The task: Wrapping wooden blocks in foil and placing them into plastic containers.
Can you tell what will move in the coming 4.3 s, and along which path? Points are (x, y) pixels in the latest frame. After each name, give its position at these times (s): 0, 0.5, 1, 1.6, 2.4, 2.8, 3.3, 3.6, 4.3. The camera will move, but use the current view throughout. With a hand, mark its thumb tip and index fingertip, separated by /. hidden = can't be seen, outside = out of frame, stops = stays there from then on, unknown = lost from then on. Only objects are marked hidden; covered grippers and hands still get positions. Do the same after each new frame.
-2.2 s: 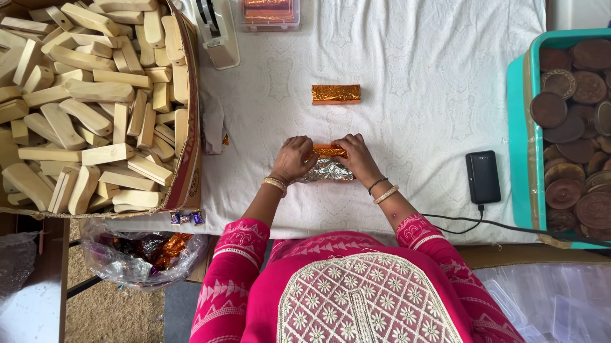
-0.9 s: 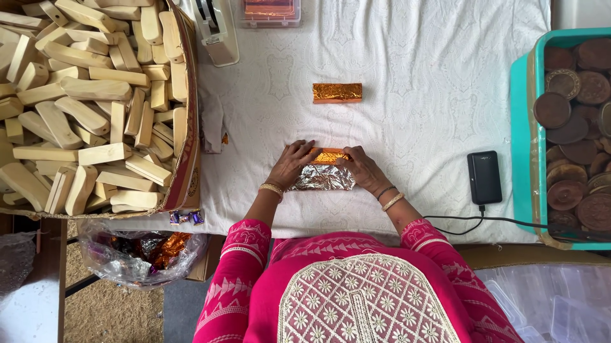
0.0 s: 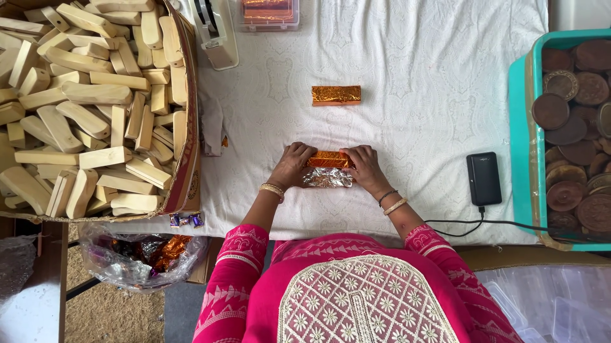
left hand: (312, 169)/(316, 149) (309, 167)/(315, 145) (309, 171)/(312, 145) (314, 179)/(318, 161) (307, 185)/(316, 169) (305, 189)/(317, 174) (322, 176)/(320, 156) (322, 177)/(318, 164) (327, 171)/(328, 154)
right hand: (342, 171)/(341, 149) (338, 167)/(341, 149) (340, 165)/(341, 149) (347, 167)/(338, 158) (351, 157)/(352, 146) (340, 171)/(345, 159) (342, 175)/(346, 163) (347, 170)/(345, 163) (349, 149)/(354, 144)

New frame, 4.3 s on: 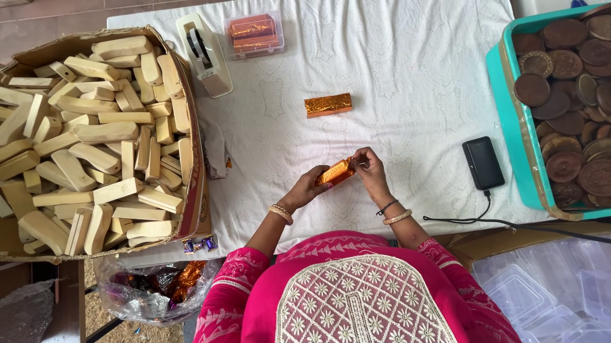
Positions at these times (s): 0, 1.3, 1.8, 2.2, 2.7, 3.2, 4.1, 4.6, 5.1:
orange foil-wrapped wooden block: (335, 172) (338, 165) (339, 163) (341, 167) (342, 168) (356, 151) (375, 109) (371, 113) (398, 107)
left hand: (332, 186)/(330, 170) (317, 168)/(320, 159) (312, 159)/(318, 153) (318, 163)/(318, 155) (320, 160)/(327, 164) (343, 154)/(342, 148) (359, 113)/(356, 111) (354, 116)/(350, 115) (347, 161)/(338, 149)
right hand: (350, 162)/(353, 157) (356, 159)/(358, 154) (355, 159)/(360, 152) (350, 163)/(351, 155) (350, 164)/(352, 158) (362, 146)/(369, 139) (380, 101)/(389, 102) (383, 100)/(392, 96) (372, 169)/(375, 155)

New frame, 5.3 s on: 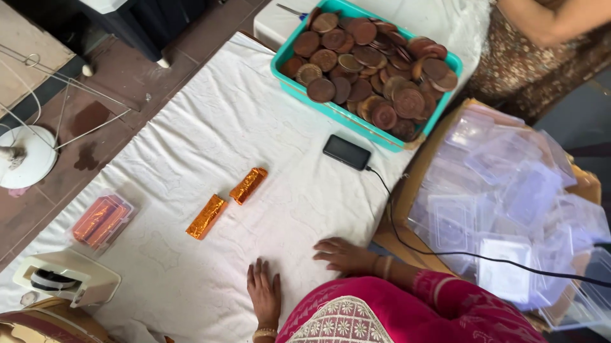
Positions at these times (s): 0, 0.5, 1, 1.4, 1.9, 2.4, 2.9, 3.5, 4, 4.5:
clear plastic container with hinged lid: hidden hidden hidden (559, 165) (591, 131) (473, 109) (387, 162) (296, 239) (283, 230) (270, 227)
left hand: (276, 274)/(263, 262) (284, 279)/(273, 264) (285, 279)/(273, 266) (285, 277)/(273, 265) (282, 275)/(270, 263) (320, 224)/(319, 219) (376, 205)/(382, 177) (289, 259)/(292, 250) (265, 244)/(262, 244) (266, 266)/(258, 257)
right hand: (326, 271)/(315, 258) (383, 252)/(384, 247) (470, 183)/(477, 174) (513, 176)/(556, 169) (519, 155)/(569, 134) (504, 131)/(469, 100) (443, 163)/(387, 140) (462, 260)/(458, 264) (325, 232)/(326, 222) (306, 237)/(305, 220)

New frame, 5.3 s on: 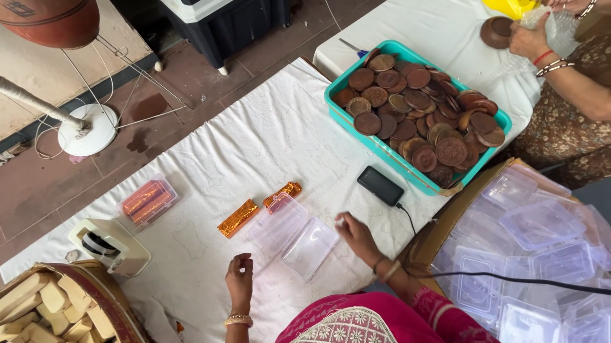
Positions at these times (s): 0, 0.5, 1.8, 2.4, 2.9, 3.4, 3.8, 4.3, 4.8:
orange foil-wrapped wooden block: (238, 218) (238, 218) (233, 212) (234, 235) (269, 228) (266, 227) stops
clear plastic container with hinged lid: (297, 242) (297, 242) (283, 231) (259, 220) (258, 221) (256, 218) stops
left hand: (250, 261)/(249, 257) (240, 261)/(239, 257) (238, 222)/(227, 210) (240, 245)/(223, 232) (267, 240)/(259, 225) (259, 240)/(254, 222) (268, 239)/(255, 217) (264, 240)/(254, 220) (260, 238)/(254, 227)
right hand: (335, 232)/(337, 221) (324, 196)/(314, 218) (321, 243)/(323, 238) (292, 233)/(292, 229) (292, 236)/(290, 230) (294, 232)/(292, 230) (292, 235)/(287, 229) (310, 192)/(308, 174) (310, 217)/(307, 202)

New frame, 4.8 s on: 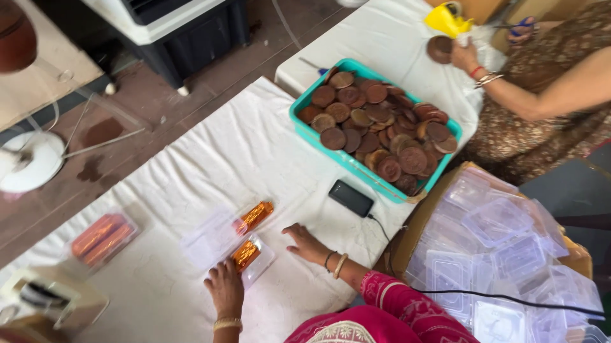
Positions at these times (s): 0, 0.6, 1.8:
orange foil-wrapped wooden block: (253, 217) (253, 217) (266, 214)
right hand: (287, 249)/(283, 233) (286, 250)/(282, 238) (279, 219)/(271, 204)

